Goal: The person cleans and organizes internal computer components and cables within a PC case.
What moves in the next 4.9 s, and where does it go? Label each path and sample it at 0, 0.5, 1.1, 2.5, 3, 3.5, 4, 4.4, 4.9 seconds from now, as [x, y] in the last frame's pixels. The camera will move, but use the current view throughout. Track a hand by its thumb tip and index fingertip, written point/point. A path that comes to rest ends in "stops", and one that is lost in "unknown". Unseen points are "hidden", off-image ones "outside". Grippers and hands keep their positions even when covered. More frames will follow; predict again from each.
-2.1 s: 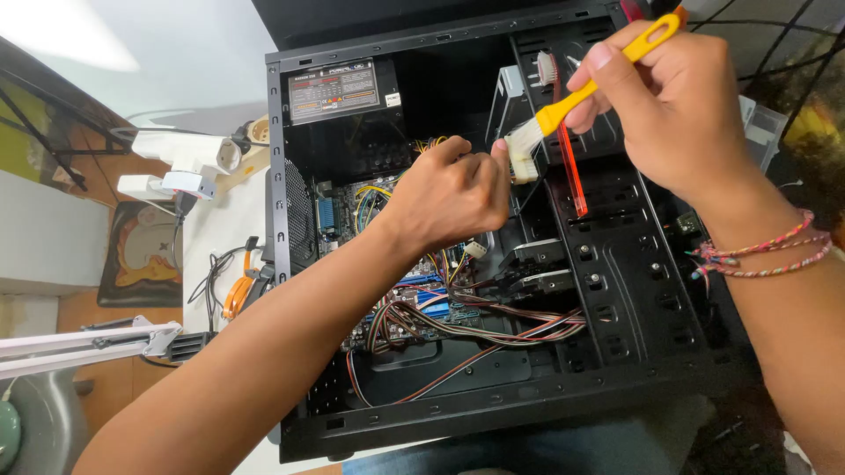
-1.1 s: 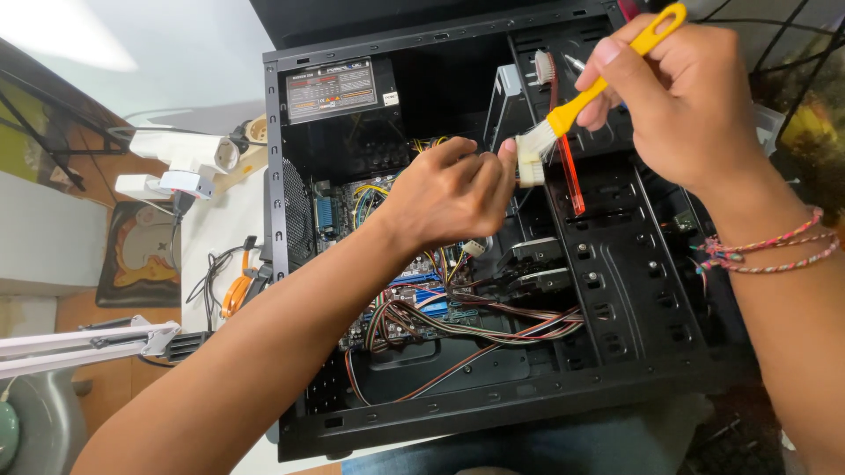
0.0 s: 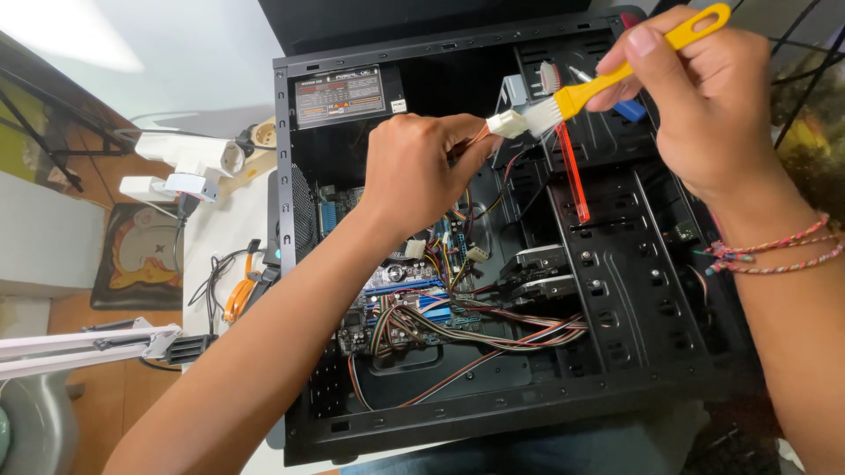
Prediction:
yellow-handled paintbrush: [615, 75] [639, 57] [600, 147] [591, 146] stops
white power connector with multicolored wires: [506, 124] [517, 139] [520, 165] [473, 188] [471, 217] [479, 222] [478, 205] [468, 198] [462, 206]
left hand: [498, 139]/[489, 135] [502, 153]/[498, 144] [505, 180]/[496, 172] [450, 256]/[460, 239] [446, 304]/[440, 264] [440, 316]/[423, 282] [463, 290]/[436, 272] [452, 306]/[471, 235] [471, 326]/[461, 243]
right hand: [642, 41]/[614, 75] [619, 66]/[635, 112] [583, 97]/[593, 74] [494, 177]/[467, 166] [487, 203]/[482, 200] [492, 225]/[492, 203] [489, 210]/[490, 198] [484, 204]/[480, 188] [472, 218]/[478, 196]

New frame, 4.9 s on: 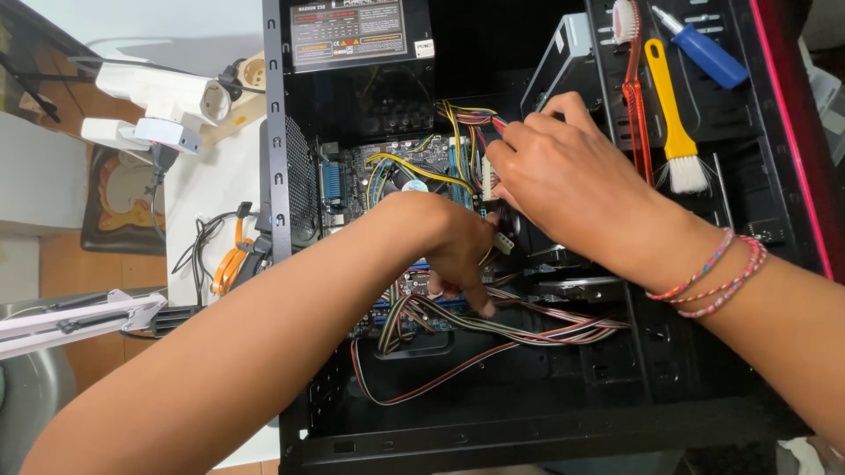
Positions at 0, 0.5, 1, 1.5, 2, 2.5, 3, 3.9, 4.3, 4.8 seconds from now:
white power connector with multicolored wires: [490, 179] [480, 220] [484, 207] [484, 182] [514, 192] [496, 222] [488, 228] [497, 234] stops
left hand: [484, 317]/[476, 217] [524, 331]/[465, 317] [502, 317]/[456, 296] [480, 271]/[443, 260] [482, 238]/[481, 224] [454, 238]/[456, 208] [459, 232]/[456, 200] [463, 227]/[468, 214] [456, 217]/[467, 183] [459, 241]/[471, 231]
right hand: [500, 195]/[511, 169] [502, 217]/[508, 216] [496, 219]/[517, 209] [501, 201]/[518, 189] [537, 197]/[549, 188] [521, 224]/[535, 218] [520, 228]/[531, 225] [530, 234]/[536, 229] [530, 229]/[536, 227] [519, 239]/[531, 235]

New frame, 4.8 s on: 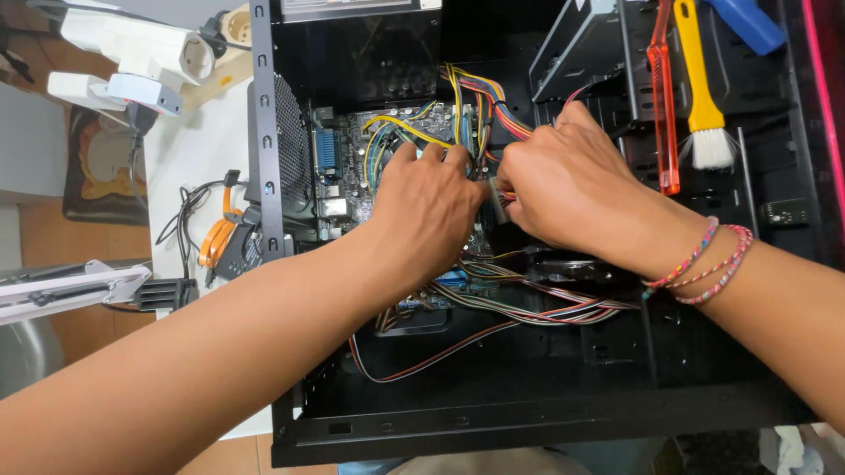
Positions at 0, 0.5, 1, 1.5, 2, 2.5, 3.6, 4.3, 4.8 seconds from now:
white power connector with multicolored wires: [498, 201] [498, 197] [491, 200] [487, 205] [487, 209] [487, 212] [492, 212] [487, 212] [479, 202]
left hand: [460, 207]/[473, 198] [458, 198]/[459, 200] [451, 198]/[463, 190] [449, 204]/[458, 189] [456, 203]/[464, 184] [449, 211]/[458, 190] [455, 208]/[459, 194] [456, 206]/[458, 189] [450, 213]/[442, 192]
right hand: [524, 206]/[538, 202] [522, 198]/[535, 194] [519, 206]/[526, 194] [515, 217]/[531, 203] [513, 219]/[532, 207] [514, 218]/[529, 208] [517, 220]/[535, 208] [518, 204]/[529, 205] [520, 199]/[528, 197]

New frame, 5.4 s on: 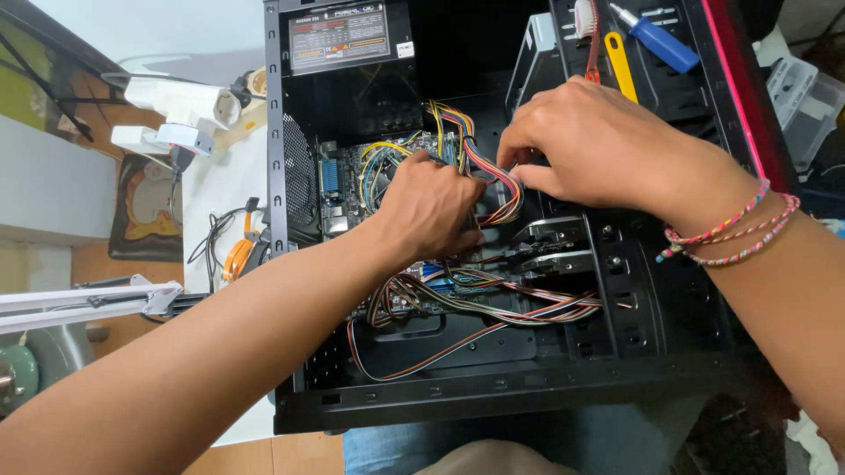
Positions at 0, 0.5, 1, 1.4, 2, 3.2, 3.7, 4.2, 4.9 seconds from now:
white power connector with multicolored wires: [477, 222] [478, 222] [482, 226] [470, 222] [470, 222] [470, 222] [459, 224] [461, 222] [464, 217]
left hand: [478, 241]/[465, 199] [476, 238]/[454, 222] [484, 245]/[463, 205] [459, 159]/[445, 136] [396, 160]/[398, 146] [383, 154]/[394, 125] [398, 284]/[390, 273] [375, 307]/[377, 285] [396, 290]/[412, 257]
right hand: [519, 179]/[512, 163] [536, 114]/[531, 103] [610, 43]/[630, 46] [581, 95]/[600, 82] [474, 224]/[456, 187] [464, 229]/[451, 199] [468, 247]/[470, 226] [469, 244]/[474, 227] [486, 245]/[475, 226]

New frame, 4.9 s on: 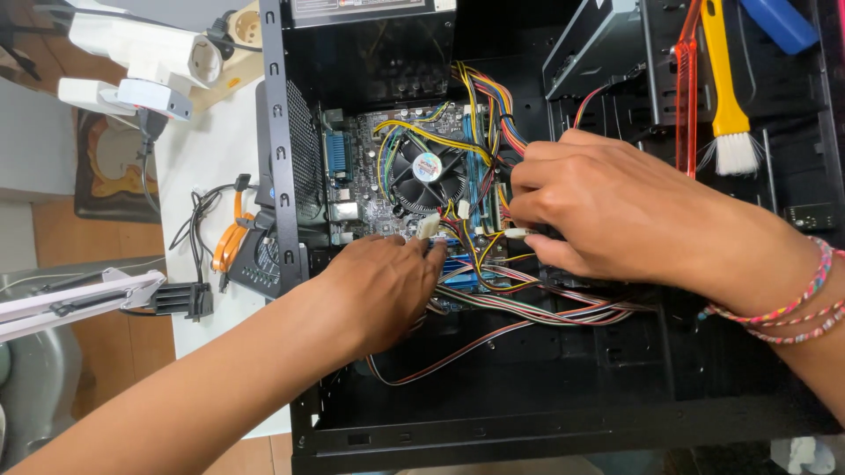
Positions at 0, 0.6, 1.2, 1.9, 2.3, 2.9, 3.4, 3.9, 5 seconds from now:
yellow-handled paintbrush: [723, 87] [723, 87] [723, 87] [723, 87] [723, 87] [723, 87] [723, 87] [723, 87] [686, 14]
red toothbrush: [687, 74] [687, 74] [687, 74] [687, 74] [687, 74] [687, 74] [687, 74] [687, 74] outside
white power connector with multicolored wires: [503, 206] [495, 216] [492, 220] [491, 202] [503, 204] [520, 191] [518, 192] [522, 197] [531, 198]
left hand: [414, 283]/[433, 243] [418, 235]/[423, 223] [439, 239]/[439, 225] [436, 287]/[406, 264] [458, 226]/[444, 196] [462, 163]/[422, 153] [451, 178]/[447, 102] [441, 157]/[438, 140] [599, 88]/[593, 57]
right hand: [532, 246]/[520, 222] [522, 281]/[526, 261] [522, 281]/[522, 257] [511, 281]/[514, 261] [544, 156]/[535, 138] [528, 188]/[552, 174] [524, 186]/[548, 170] [521, 188]/[549, 175] [693, 40]/[726, 37]

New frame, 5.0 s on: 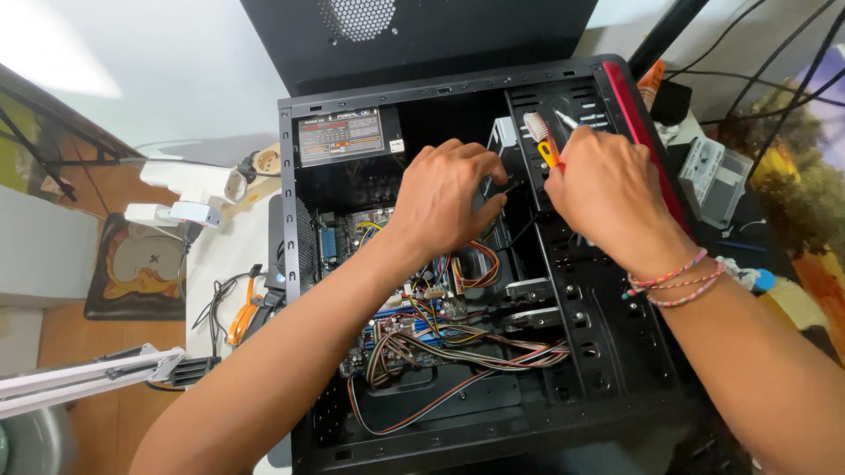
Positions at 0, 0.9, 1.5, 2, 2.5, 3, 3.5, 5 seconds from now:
yellow-handled paintbrush: [549, 156] [558, 142] [531, 158] [545, 145] [724, 193] [768, 265] [706, 277] hidden
red toothbrush: [545, 142] [543, 129] [547, 115] [552, 121] [745, 161] [798, 242] [737, 267] [369, 266]
left hand: [500, 202]/[492, 185] [509, 216]/[505, 202] [526, 184]/[513, 164] [539, 176]/[528, 152] [615, 235]/[627, 200] [767, 259]/[763, 245] [741, 244]/[730, 229] [240, 275]/[234, 270]
right hand: [556, 170]/[576, 167] [563, 167]/[567, 141] [534, 132]/[547, 78] [534, 135]/[534, 146] [713, 182]/[696, 193] [774, 265]/[767, 239] [719, 274]/[729, 252] [396, 274]/[370, 258]

